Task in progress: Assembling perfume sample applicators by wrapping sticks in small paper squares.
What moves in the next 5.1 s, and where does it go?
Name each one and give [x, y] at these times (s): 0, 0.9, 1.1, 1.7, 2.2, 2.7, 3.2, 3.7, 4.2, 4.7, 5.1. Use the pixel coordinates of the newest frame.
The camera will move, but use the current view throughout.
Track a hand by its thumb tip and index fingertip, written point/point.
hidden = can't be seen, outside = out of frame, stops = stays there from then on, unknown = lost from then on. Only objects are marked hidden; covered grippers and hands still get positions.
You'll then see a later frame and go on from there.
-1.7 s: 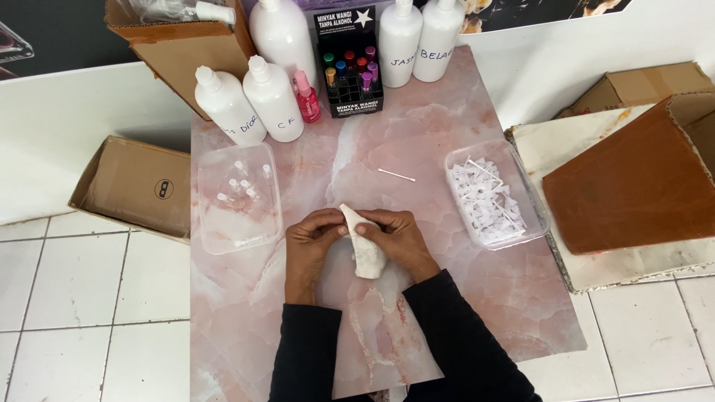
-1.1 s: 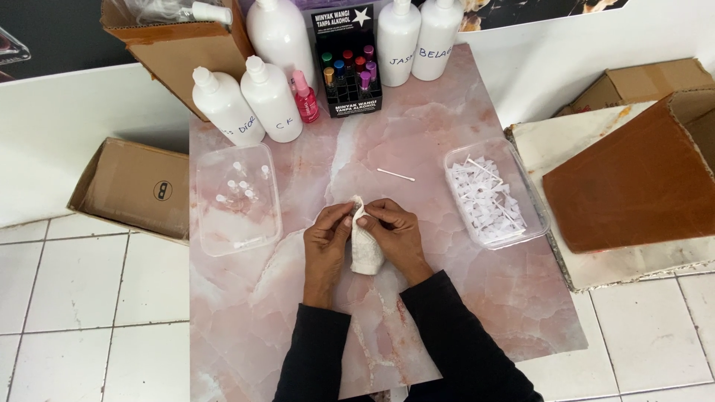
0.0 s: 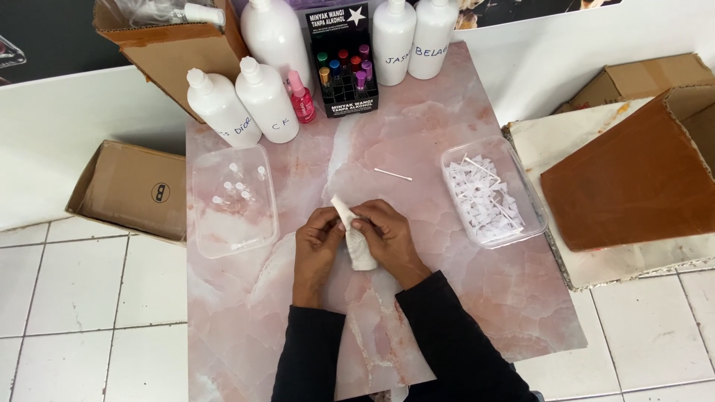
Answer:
white cloth square: [356, 237] [353, 226] [348, 230] [352, 226] [356, 227] [368, 211] [378, 201] [360, 223] [352, 209] [349, 218] [357, 219]
small clear glass vial: hidden hidden hidden [315, 210] [315, 210] [346, 211] hidden hidden hidden hidden hidden
left hand: [347, 221]/[349, 212] [349, 220]/[332, 194] [336, 217]/[330, 205] [323, 211]/[317, 199] [319, 213]/[314, 199] [352, 219]/[345, 207] [376, 244]/[378, 231] [344, 232]/[338, 210] [350, 225]/[340, 212] [343, 219]/[339, 209] [361, 226]/[352, 216]
right hand: [351, 219]/[347, 209] [357, 213]/[350, 207] [337, 258]/[340, 206] [381, 198]/[362, 200] [360, 213]/[360, 208] [366, 215]/[367, 202] [397, 195]/[390, 185] [386, 197]/[383, 193] [352, 222]/[351, 208] [350, 221]/[352, 203] [365, 206]/[360, 211]

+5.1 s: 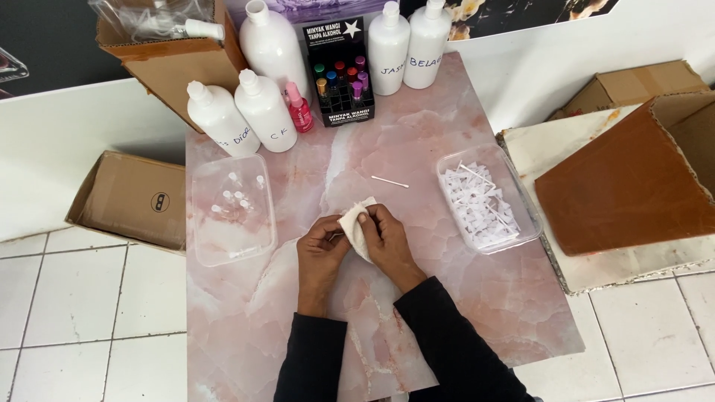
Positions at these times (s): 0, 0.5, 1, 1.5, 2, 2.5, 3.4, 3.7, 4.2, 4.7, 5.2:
white cloth square: [355, 227] [353, 231] [369, 235] [357, 231] [348, 233] [349, 216] [342, 233] [349, 239] [344, 234] [352, 234] [347, 230]
left hand: [358, 233]/[350, 223] [343, 227]/[352, 228] [363, 231]/[350, 213] [344, 226]/[343, 203] [346, 229]/[347, 219] [341, 225]/[336, 221] [330, 222]/[333, 218] [343, 226]/[341, 220] [330, 219]/[328, 212] [348, 225]/[341, 211] [340, 222]/[341, 209]
right hand: [363, 214]/[358, 219] [357, 217]/[352, 222] [365, 210]/[358, 217] [348, 230]/[348, 227] [350, 227]/[350, 213] [349, 233]/[344, 221] [346, 233]/[336, 224] [347, 227]/[344, 220] [345, 225]/[346, 218] [353, 219]/[350, 215] [346, 228]/[343, 215]

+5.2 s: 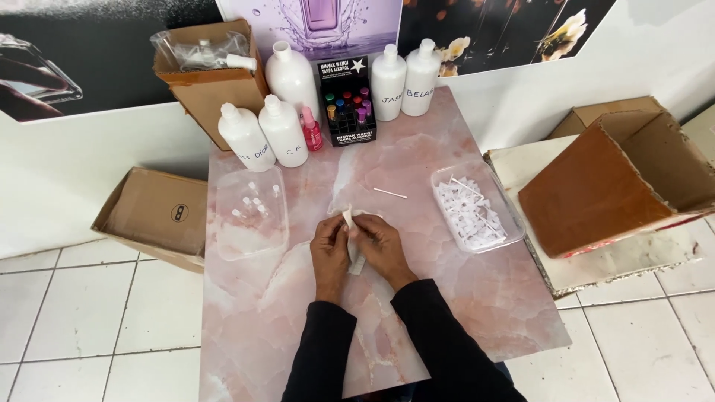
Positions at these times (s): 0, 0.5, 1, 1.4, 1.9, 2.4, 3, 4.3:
white cloth square: [352, 232] [364, 228] [371, 224] [367, 228] [364, 246] [365, 241] [371, 235] [367, 242]
right hand: [350, 230]/[348, 219] [373, 218]/[369, 219] [379, 207]/[376, 213] [371, 209]/[359, 213] [361, 221]/[355, 217] [357, 225]/[356, 217] [375, 219]/[373, 209] [364, 226]/[362, 221]

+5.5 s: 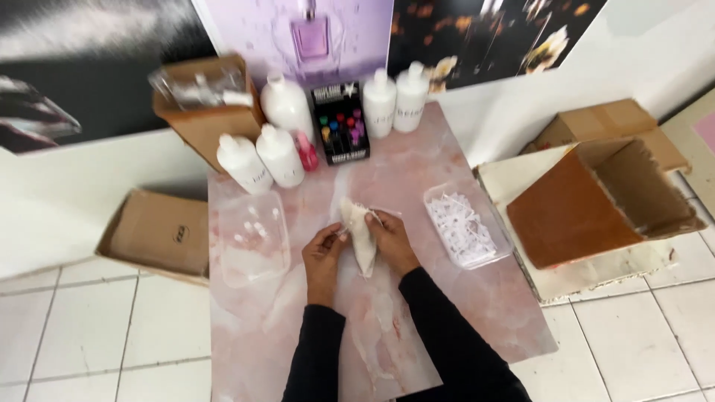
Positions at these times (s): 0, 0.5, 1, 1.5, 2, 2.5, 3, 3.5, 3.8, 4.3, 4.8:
white cloth square: [360, 236] [359, 236] [363, 241] [363, 248] stops
small clear glass vial: [341, 233] [346, 231] [354, 247] [354, 253] hidden hidden hidden hidden hidden hidden hidden
left hand: [348, 234]/[341, 223] [348, 235]/[344, 223] [357, 253]/[352, 240] [358, 256]/[355, 243] [352, 252]/[351, 245] [352, 250]/[349, 246] [351, 248]/[353, 250] [342, 247]/[343, 237] [349, 252]/[348, 243] [336, 246]/[342, 243] [353, 257]/[350, 243]
right hand: [370, 213]/[361, 213] [365, 230]/[358, 222] [374, 235]/[363, 236] [363, 253]/[360, 239] [358, 251]/[355, 243] [359, 249]/[356, 247] [362, 248]/[357, 247] [360, 250]/[359, 245] [362, 253]/[358, 248] [369, 249]/[363, 242] [362, 252]/[360, 249]

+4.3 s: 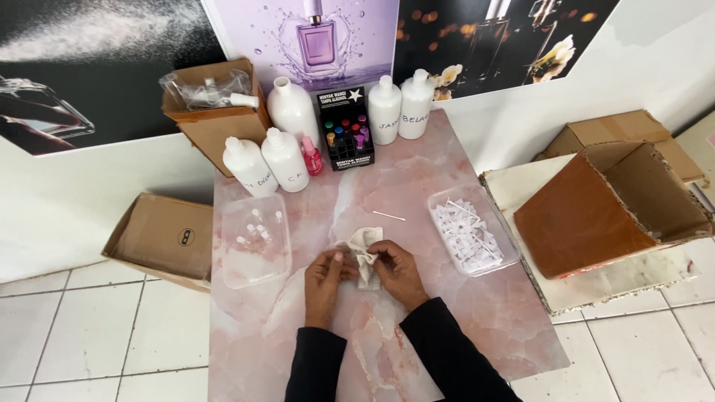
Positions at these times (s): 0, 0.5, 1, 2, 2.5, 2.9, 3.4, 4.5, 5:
white cloth square: [364, 256] [365, 258] [365, 261] [360, 250] [356, 250] [358, 254] [362, 263] [368, 268] [362, 277]
small clear glass vial: hidden hidden hidden hidden hidden hidden hidden [354, 263] [333, 255]
left hand: [339, 253]/[346, 251] [356, 265]/[354, 250] [358, 266]/[351, 259] [354, 264]/[348, 247] [354, 263]/[354, 262] [349, 260]/[349, 257] [352, 261]/[351, 257] [361, 268]/[356, 253] [340, 257]/[332, 244]
right hand: [374, 258]/[367, 250] [366, 260]/[364, 257] [362, 259]/[358, 256] [359, 268]/[355, 252] [370, 264]/[356, 253] [372, 266]/[362, 250] [363, 264]/[358, 252] [366, 268]/[360, 249] [354, 295]/[346, 291]

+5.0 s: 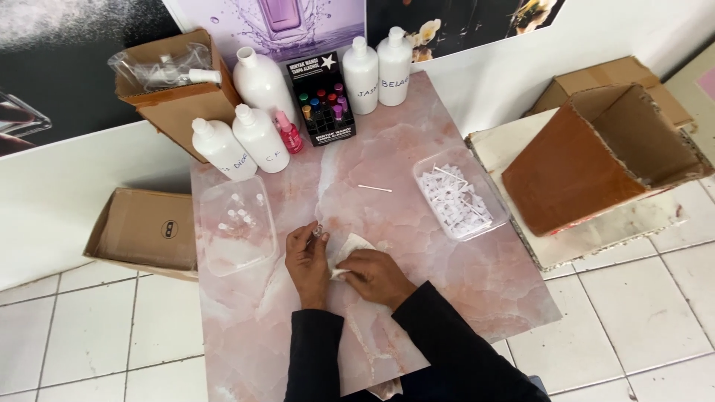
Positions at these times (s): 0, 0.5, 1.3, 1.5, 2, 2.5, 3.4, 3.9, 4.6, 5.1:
white cloth square: [350, 252] [366, 261] [372, 282] stops
small clear glass vial: [317, 233] [317, 234] [336, 244] [338, 244] [334, 247] stops
white cotton swab: [374, 188] [374, 188] [374, 188] [373, 191] [361, 228] [353, 222] [351, 233] [345, 237] [345, 238] [344, 245]
left hand: [325, 235]/[314, 222] [327, 233]/[318, 220] [348, 244]/[341, 232] [349, 245]/[344, 233] [344, 242]/[343, 229] [346, 243]/[341, 230] [349, 244]/[343, 234] [341, 244]/[331, 228] [340, 244]/[335, 231] [343, 248]/[334, 234]
right hand: [341, 272]/[332, 268] [373, 233]/[364, 234] [382, 195]/[382, 181] [382, 190]/[385, 192] [376, 226]/[372, 227] [345, 229]/[344, 225] [359, 230]/[357, 216] [360, 239]/[352, 237] stops

